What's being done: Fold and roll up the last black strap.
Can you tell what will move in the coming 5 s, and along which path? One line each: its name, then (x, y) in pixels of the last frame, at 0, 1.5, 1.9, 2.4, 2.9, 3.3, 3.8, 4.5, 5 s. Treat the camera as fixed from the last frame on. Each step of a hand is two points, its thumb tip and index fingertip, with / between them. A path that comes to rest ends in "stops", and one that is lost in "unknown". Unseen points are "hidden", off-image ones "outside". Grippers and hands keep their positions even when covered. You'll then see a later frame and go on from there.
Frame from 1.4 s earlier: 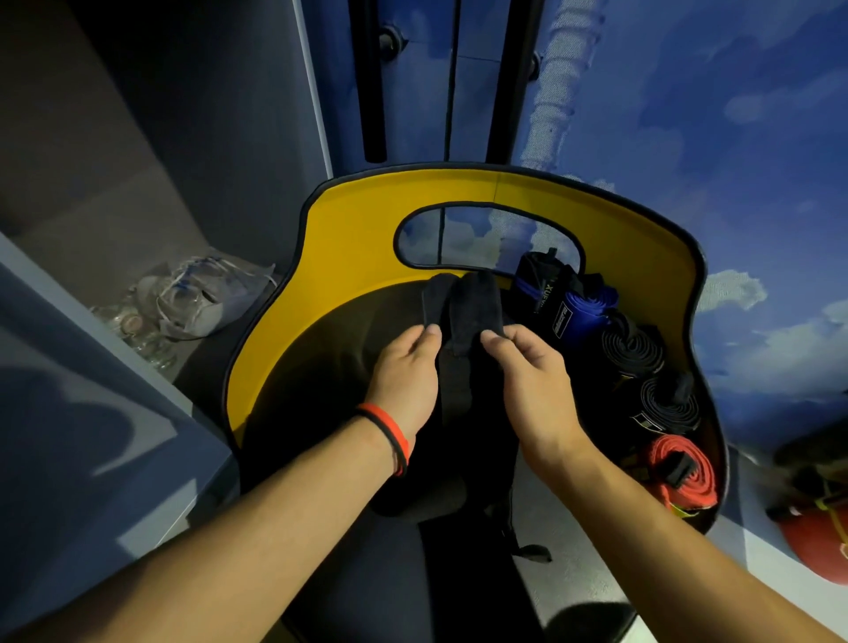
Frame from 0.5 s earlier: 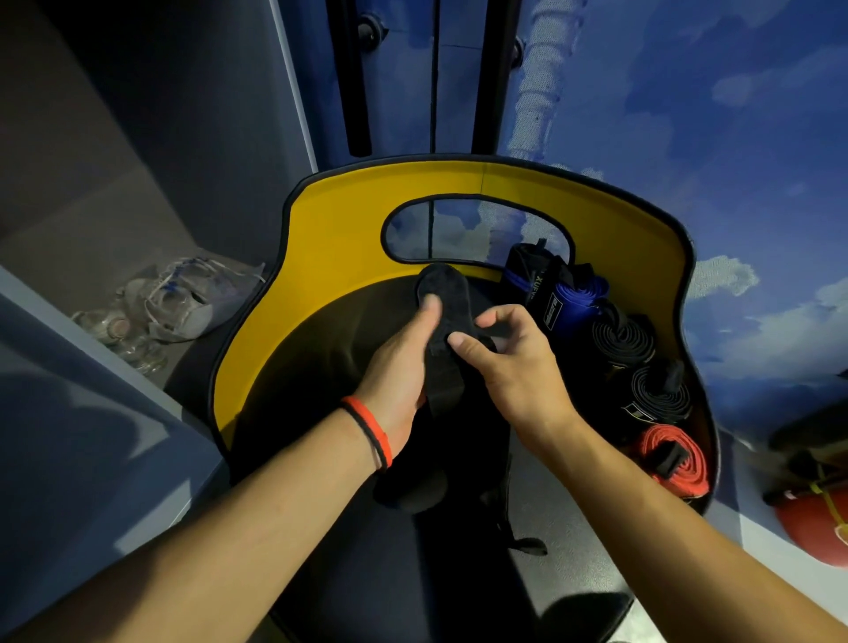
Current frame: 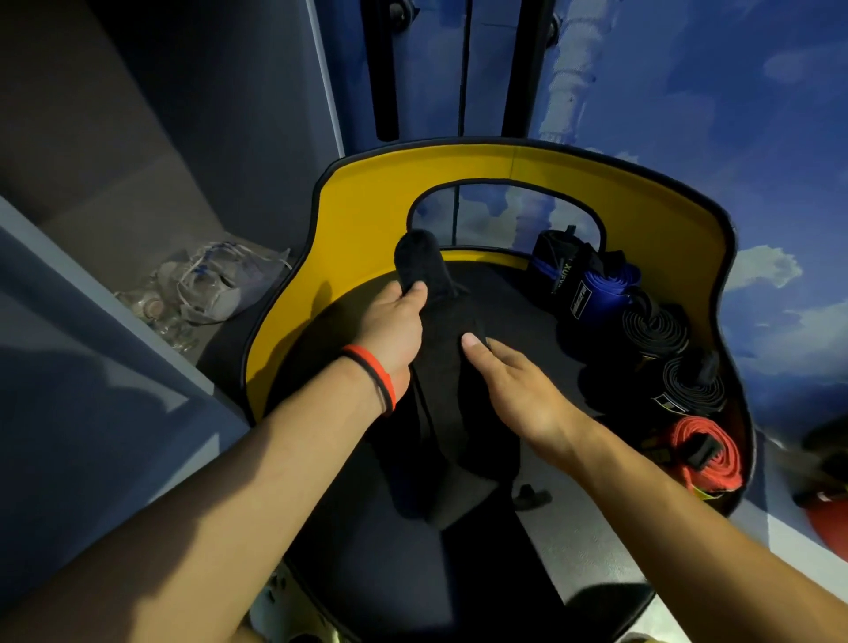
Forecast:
black strap with yellow XUEYING lettering: (453, 391) (475, 428) (461, 435) (463, 433) (475, 427) (459, 413) (466, 419) (473, 432) (465, 431)
left hand: (427, 274)/(436, 277) (461, 304)/(457, 304) (418, 278)/(402, 284) (441, 334)/(375, 330) (465, 395)/(452, 392) (458, 379)/(438, 378) (443, 375)/(425, 357) (474, 397)/(479, 353) (490, 387)/(498, 335)
right hand: (463, 333)/(449, 338) (483, 479)/(461, 456) (486, 512)/(459, 480) (482, 488)/(467, 466) (498, 501)/(483, 447) (500, 535)/(462, 531) (482, 445)/(508, 399) (480, 414)/(479, 365) (476, 451)/(495, 375)

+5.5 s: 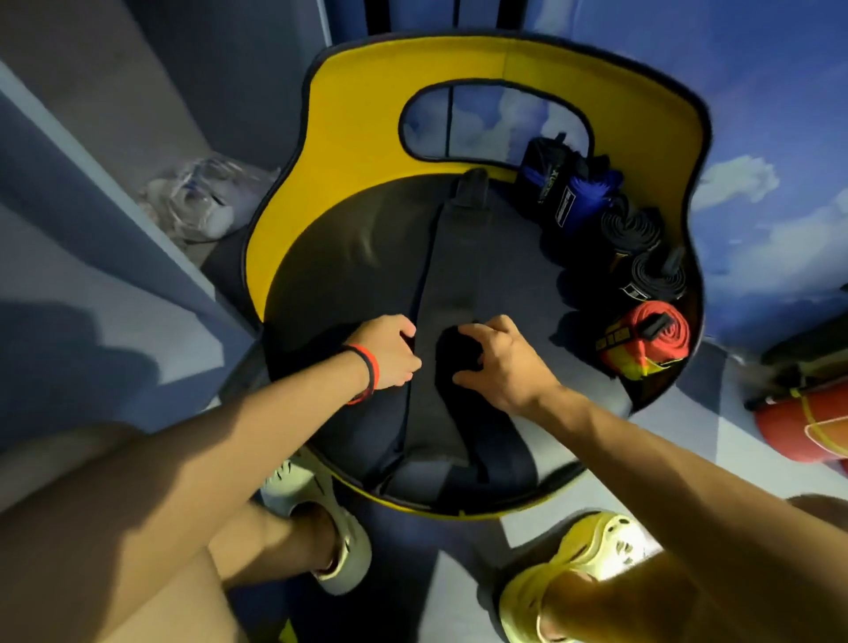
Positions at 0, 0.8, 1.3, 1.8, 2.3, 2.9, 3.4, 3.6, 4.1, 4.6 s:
black strap with yellow XUEYING lettering: (444, 331) (444, 329) (447, 319) (446, 315) (445, 314) (445, 309) (448, 310) (450, 312) (451, 314) (458, 320)
left hand: (414, 365)/(416, 339) (431, 444)/(444, 416) (425, 412)/(431, 400) (429, 424)/(429, 413) (429, 418)/(422, 409) (431, 373)/(415, 382) (439, 382)/(432, 377) (438, 377)/(422, 381) (451, 389)/(437, 373) (450, 367)/(419, 390)
right hand: (458, 380)/(462, 329) (458, 446)/(464, 432) (464, 425)/(456, 412) (463, 425)/(458, 410) (457, 419)/(457, 403) (463, 398)/(463, 371) (464, 401)/(470, 383) (468, 379)/(468, 369) (472, 368)/(474, 364) (474, 404)/(474, 368)

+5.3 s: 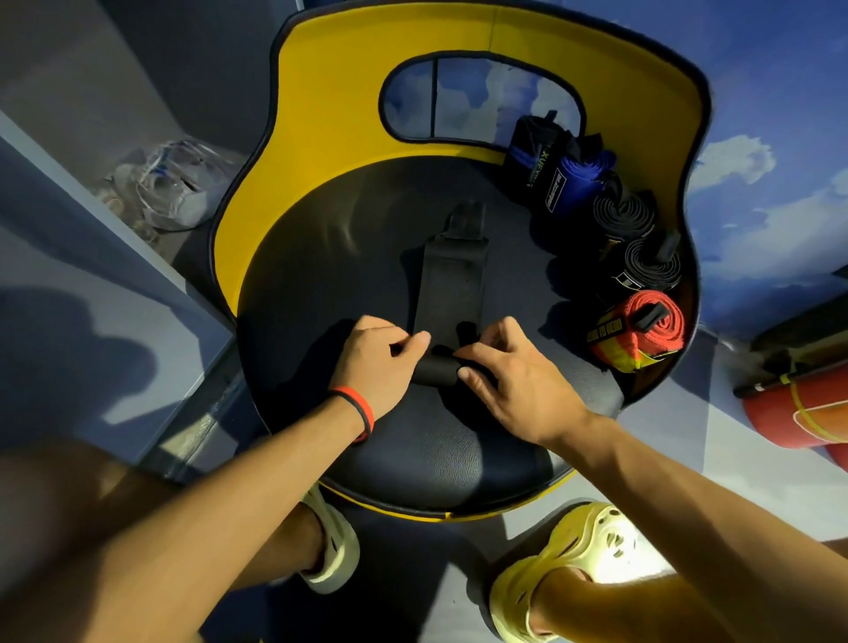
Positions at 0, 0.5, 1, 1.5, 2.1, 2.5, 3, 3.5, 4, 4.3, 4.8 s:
black strap with yellow XUEYING lettering: (447, 325) (444, 329) (442, 343) (441, 367) (441, 375) (443, 372) (446, 362) (438, 337) (442, 345) (434, 338) (434, 327)
left hand: (425, 336)/(417, 353) (439, 358)/(411, 347) (443, 372)/(428, 354) (431, 324)/(400, 347) (425, 317)/(412, 310) (432, 313)/(442, 290) (435, 364)/(437, 341) (426, 325)/(412, 341) (441, 334)/(420, 337) (429, 317)/(411, 308) (421, 310)/(419, 299)
right hand: (464, 370)/(459, 352) (469, 378)/(464, 339) (463, 362)/(469, 343) (466, 400)/(453, 353) (465, 406)/(450, 366) (465, 406)/(454, 368) (458, 392)/(452, 355) (455, 346)/(461, 312) (450, 350)/(457, 340) (443, 337)/(448, 321) (443, 319)/(447, 304)

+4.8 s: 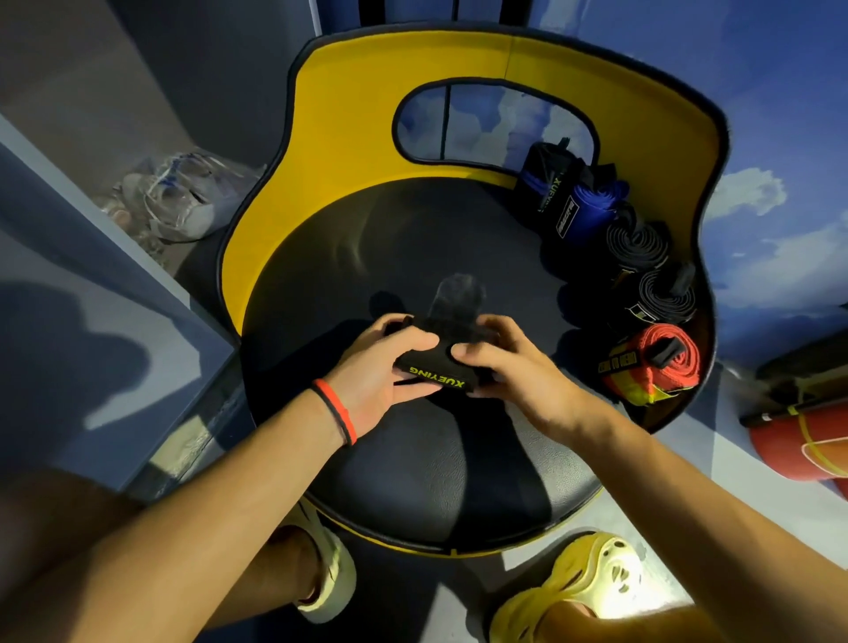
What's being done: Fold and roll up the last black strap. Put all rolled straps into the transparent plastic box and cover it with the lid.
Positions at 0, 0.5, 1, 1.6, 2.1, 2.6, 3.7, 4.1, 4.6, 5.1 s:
black strap with yellow XUEYING lettering: (445, 355) (450, 364) (464, 345) (460, 323) (465, 310) (493, 314) (583, 299) (602, 298) stops
left hand: (432, 338)/(430, 325) (452, 338)/(439, 332) (457, 318)/(463, 317) (448, 290)/(450, 303) (463, 338)/(456, 282) (466, 332)/(455, 299) (476, 358)/(481, 358) (416, 317)/(424, 317) outside unknown
right hand: (456, 349)/(458, 332) (459, 351)/(440, 328) (452, 370)/(451, 336) (453, 358)/(462, 293) (473, 350)/(473, 282) (488, 337)/(508, 281) (554, 293)/(593, 264) (471, 292)/(470, 280) outside unknown

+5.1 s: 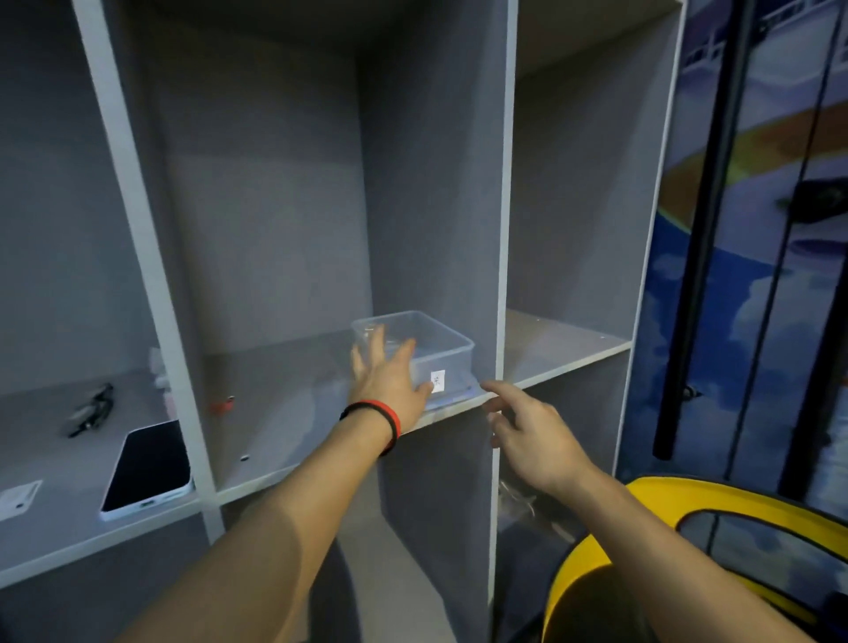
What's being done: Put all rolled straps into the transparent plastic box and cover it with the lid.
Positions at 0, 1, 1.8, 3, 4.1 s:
transparent plastic box: (416, 358) (572, 432) outside outside outside
left hand: (426, 383)/(411, 346) (544, 508)/(546, 468) outside outside outside
right hand: (491, 414)/(476, 383) (652, 465)/(630, 444) outside outside outside

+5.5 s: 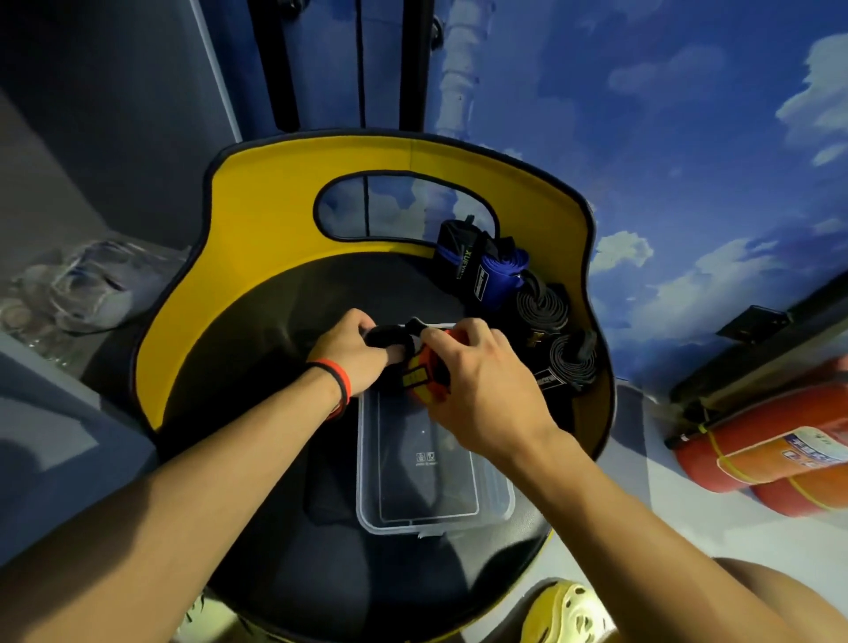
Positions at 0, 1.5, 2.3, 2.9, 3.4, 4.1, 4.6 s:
black strap with yellow XUEYING lettering: (390, 350) (408, 349) (405, 349) (405, 350) (377, 338) (381, 352) (377, 348)
red and yellow rolled strap: (432, 370) (441, 353) (440, 355) (438, 343) (424, 338) (424, 343) (421, 346)
black rolled strap with white label: (567, 362) (567, 362) (495, 382) (425, 402) (373, 398) (379, 398) (383, 399)
left hand: (401, 348)/(377, 338) (428, 369)/(431, 307) (430, 371)/(428, 307) (424, 367)/(429, 310) (388, 354)/(408, 318) (400, 386)/(407, 314) (391, 381)/(407, 314)
right hand: (423, 392)/(422, 327) (462, 363)/(463, 336) (526, 383)/(514, 343) (422, 422)/(410, 366) (375, 437)/(390, 374) (373, 435)/(394, 370) (492, 341)/(503, 313)

